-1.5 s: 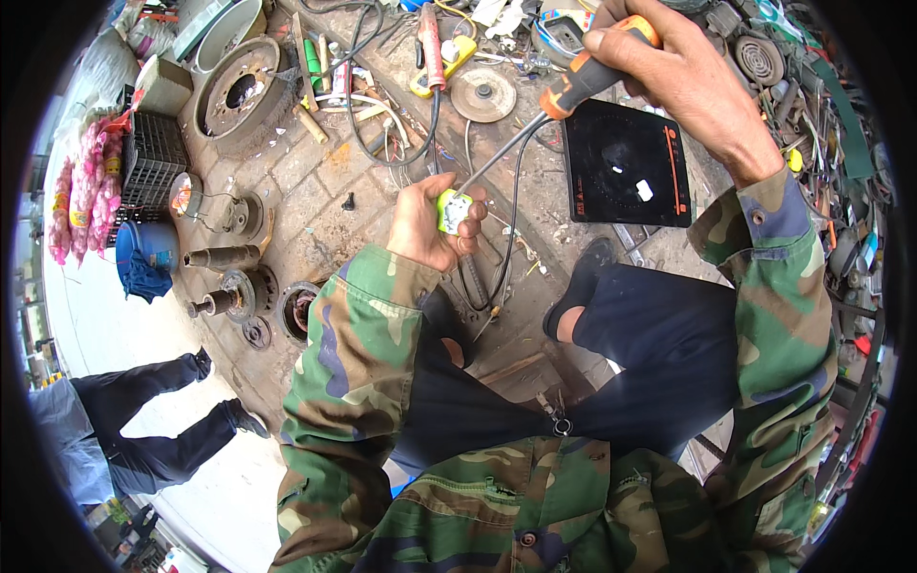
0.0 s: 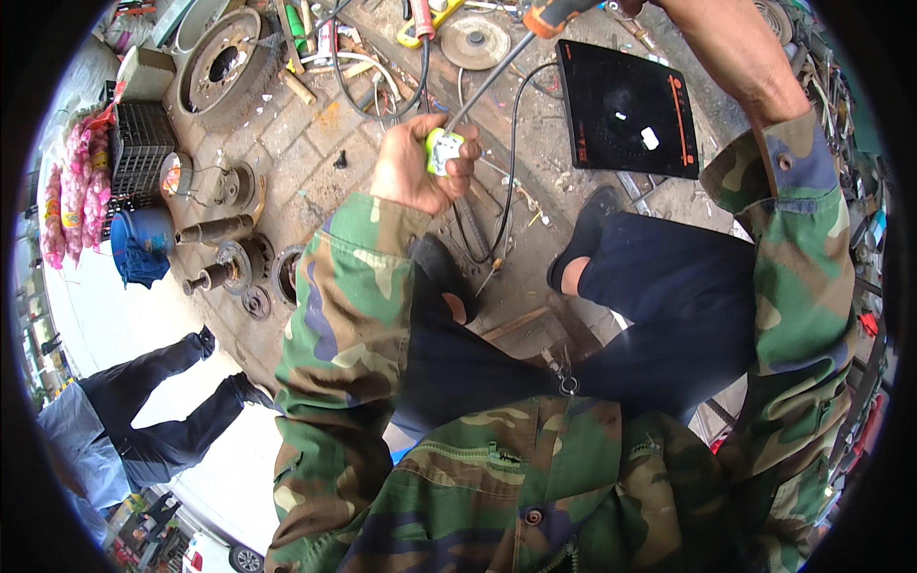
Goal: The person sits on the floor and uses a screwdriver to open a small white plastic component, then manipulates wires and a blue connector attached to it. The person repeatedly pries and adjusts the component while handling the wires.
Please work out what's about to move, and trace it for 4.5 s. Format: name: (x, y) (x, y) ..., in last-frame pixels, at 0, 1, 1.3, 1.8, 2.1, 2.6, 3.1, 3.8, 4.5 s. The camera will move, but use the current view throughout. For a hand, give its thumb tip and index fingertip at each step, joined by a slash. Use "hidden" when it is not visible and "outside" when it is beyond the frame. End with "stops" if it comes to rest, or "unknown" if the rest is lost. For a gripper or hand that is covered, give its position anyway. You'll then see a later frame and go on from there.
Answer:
orange and black screwdriver: (536, 29) (519, 67) (520, 70) (519, 72) (533, 66) (542, 63) (720, 63) (680, 252) (678, 260)
white and lime-green electrical plug: (446, 150) (456, 150) (460, 150) (460, 147) (462, 146) (461, 141) (432, 133) (413, 154) hidden
left hand: (440, 116)/(477, 130) (446, 116)/(488, 136) (447, 115)/(491, 136) (449, 113)/(493, 135) (455, 110)/(497, 132) (453, 108)/(495, 131) (419, 103)/(458, 116) (405, 131)/(413, 134) (436, 127)/(432, 136)
right hand: outside outside outside outside outside outside (777, 74)/(761, 73) (676, 257)/(685, 265) (682, 282)/(695, 279)

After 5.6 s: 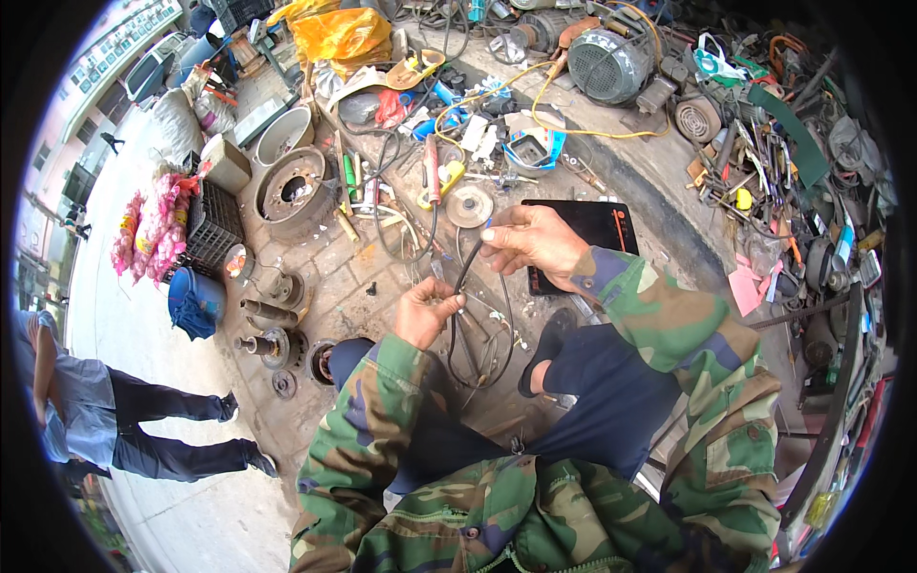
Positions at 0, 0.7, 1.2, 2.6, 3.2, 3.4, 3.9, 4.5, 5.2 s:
black cooktop power cord: (494, 377) (485, 351) (479, 351) (482, 352) (485, 355) (485, 354) (483, 354) (474, 349) (475, 351)
left hand: (464, 298)/(455, 298) (473, 249)/(470, 245) (466, 250)/(464, 248) (460, 240)/(460, 242) (469, 246)/(469, 247) (459, 240)/(460, 244) (464, 242)/(464, 245) (477, 253)/(474, 257) (483, 258)/(478, 259)
right hand: (486, 236)/(488, 233) (494, 241)/(494, 229) (481, 242)/(485, 232) (475, 223)/(470, 230) (475, 230)/(483, 238) (479, 218)/(471, 228) (472, 230)/(474, 232) (486, 240)/(483, 228) (485, 247)/(490, 235)

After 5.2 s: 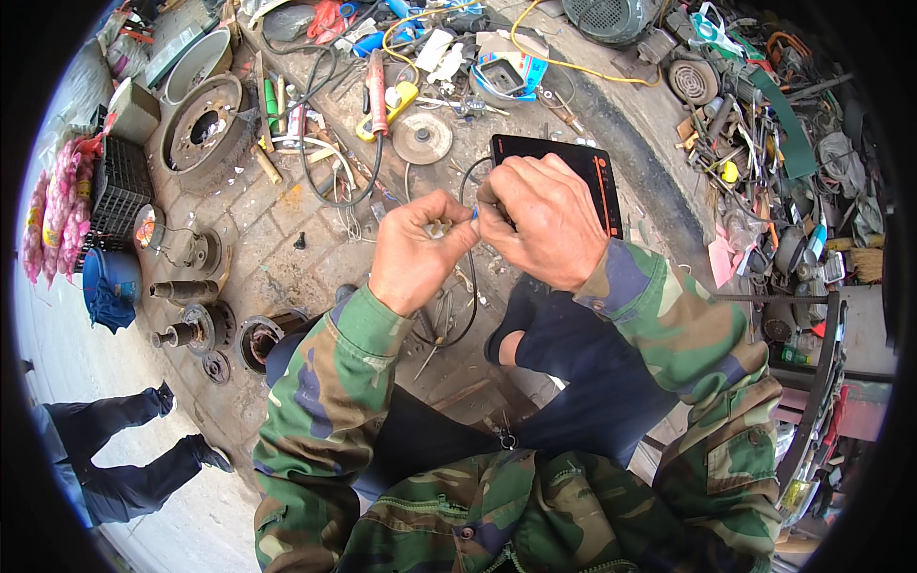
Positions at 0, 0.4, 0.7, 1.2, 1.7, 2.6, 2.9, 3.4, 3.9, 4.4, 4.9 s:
white and lime-green electrical plug: (436, 229) (431, 227) (434, 228) (440, 231) (439, 230) (443, 234) (432, 232) (434, 232) (406, 214) (377, 197) (348, 180)
black cooktop power cord: (456, 341) (453, 342) (454, 341) (452, 342) (450, 341) (451, 339) (458, 340) (459, 343) (459, 356) (450, 359) (436, 346)
left hand: (480, 228)/(471, 228) (477, 223)/(468, 224) (479, 222)/(469, 225) (476, 230)/(471, 230) (477, 229)/(471, 227) (489, 234)/(479, 236) (479, 231)/(473, 233) (479, 228)/(471, 232) (446, 184)/(443, 184) (399, 165)/(407, 161) (314, 155)/(364, 140)
right hand: (489, 215)/(501, 200) (497, 188)/(486, 190) (491, 205)/(489, 198) (496, 211)/(505, 202) (498, 201)/(498, 201) (485, 208)/(489, 214) (478, 204)/(483, 208) (477, 201)/(476, 201) (444, 227)/(426, 225) (412, 204)/(401, 193) (414, 178)/(392, 197)

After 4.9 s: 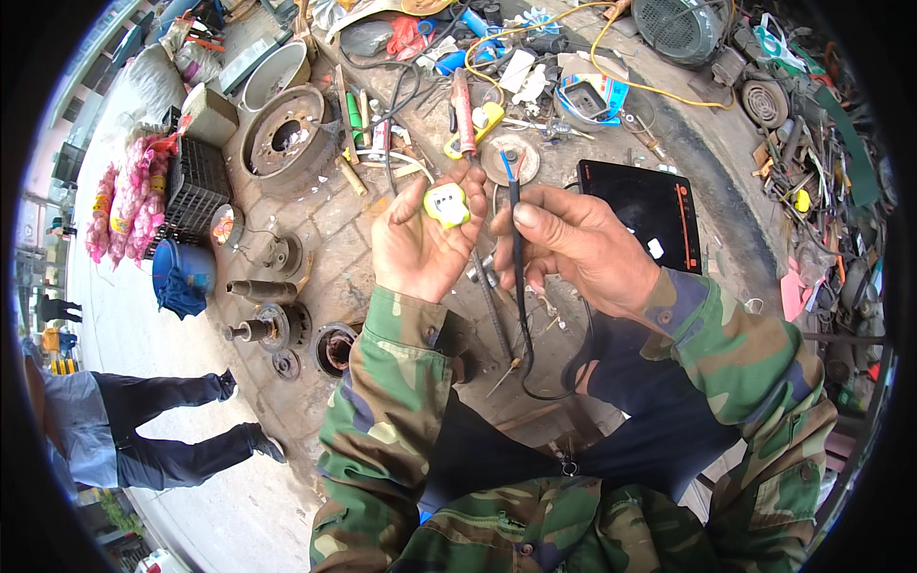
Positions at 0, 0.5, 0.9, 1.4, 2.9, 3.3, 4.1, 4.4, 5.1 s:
white and lime-green electrical plug: (447, 205) (446, 199) (443, 200) (445, 203) (455, 202) (460, 199) (480, 183) (484, 185) (487, 187)
black cooktop power cord: (529, 375) (565, 375) (580, 354) (581, 356) (579, 365) (574, 367) (551, 388) stops
left hand: (413, 178)/(463, 166) (404, 170)/(465, 162) (401, 166)/(455, 157) (404, 168)/(457, 159) (416, 171)/(461, 153) (420, 167)/(459, 149) (481, 194)/(487, 177) (482, 195)/(490, 188) (485, 201)/(490, 193)
right hand: (520, 213)/(496, 229) (484, 233)/(484, 245) (469, 235)/(479, 246) (464, 241)/(479, 251) (474, 234)/(484, 246) (472, 232)/(481, 243) (490, 225)/(494, 231) (492, 226)/(491, 218) (527, 234)/(541, 230)

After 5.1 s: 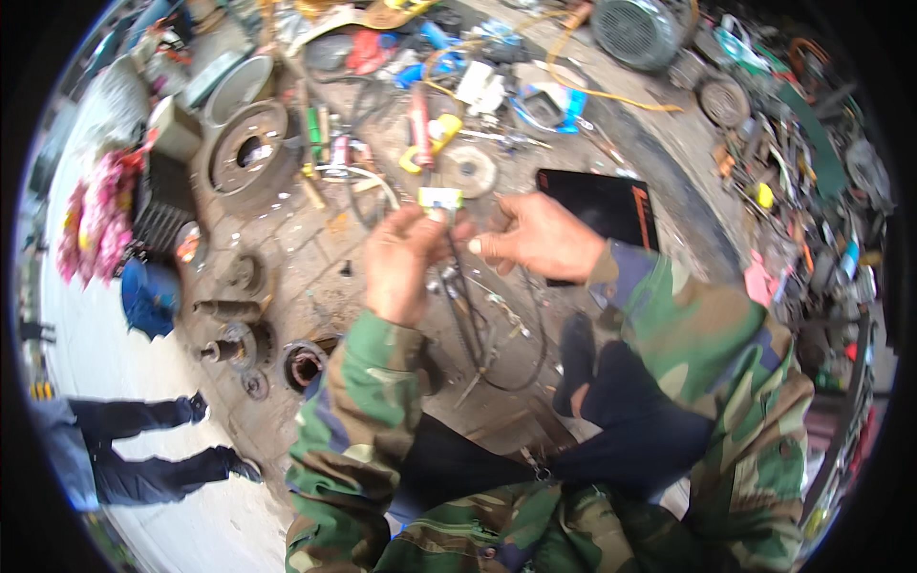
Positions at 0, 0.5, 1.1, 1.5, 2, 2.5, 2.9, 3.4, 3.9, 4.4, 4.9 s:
orange and black screwdriver: hidden (635, 334) (667, 343) (738, 214) (533, 202) (529, 204) (531, 199) (537, 203) (537, 204) (536, 207) (544, 206)
white and lime-green electrical plug: (440, 199) (443, 210) (485, 200) (478, 200) (464, 204) (461, 205) (454, 207) (460, 210) (452, 209) stops
black cooktop power cord: (513, 388) (548, 369) (534, 361) (516, 383) (499, 389) (498, 385) stops
left hand: (438, 213)/(444, 205) (441, 222)/(447, 211) (485, 211)/(483, 203) (477, 210)/(476, 203) (461, 218)/(458, 207) (460, 216)/(460, 206) (455, 218)/(454, 207) (461, 222)/(462, 213) (451, 220)/(453, 211) stops
right hand: (481, 244)/(495, 239) (654, 329)/(659, 329) (664, 354)/(675, 353) (799, 231)/(803, 207) (611, 193)/(624, 144) (596, 194)/(610, 146) (579, 178)/(622, 143) (581, 185)/(627, 141) (585, 196)/(622, 161) (580, 180)/(629, 132) (591, 190)/(628, 146)

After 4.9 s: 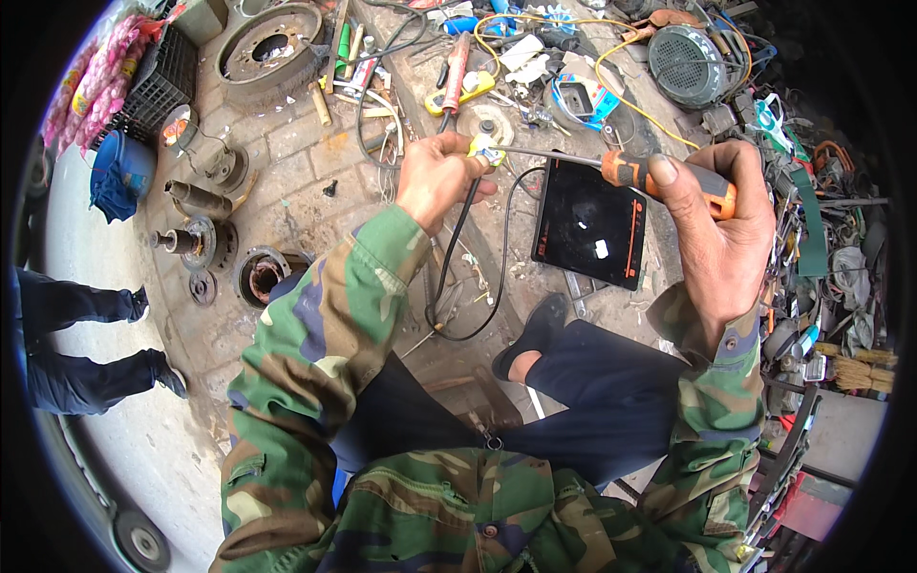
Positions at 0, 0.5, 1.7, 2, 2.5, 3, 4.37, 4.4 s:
white and lime-green electrical plug: (486, 149) (482, 143) (480, 140) (476, 140) (470, 135) stops
left hand: (484, 160)/(484, 152) (480, 156)/(482, 149) (478, 150)/(480, 142) (475, 149)/(476, 139) (473, 145)/(468, 136) stops
right hand: (656, 167)/(689, 148) (662, 156)/(707, 136) (660, 165)/(700, 139) (662, 160)/(703, 145) (656, 176)/(688, 143) (654, 173)/(700, 139) (657, 180)/(686, 163) (658, 184)/(685, 163)

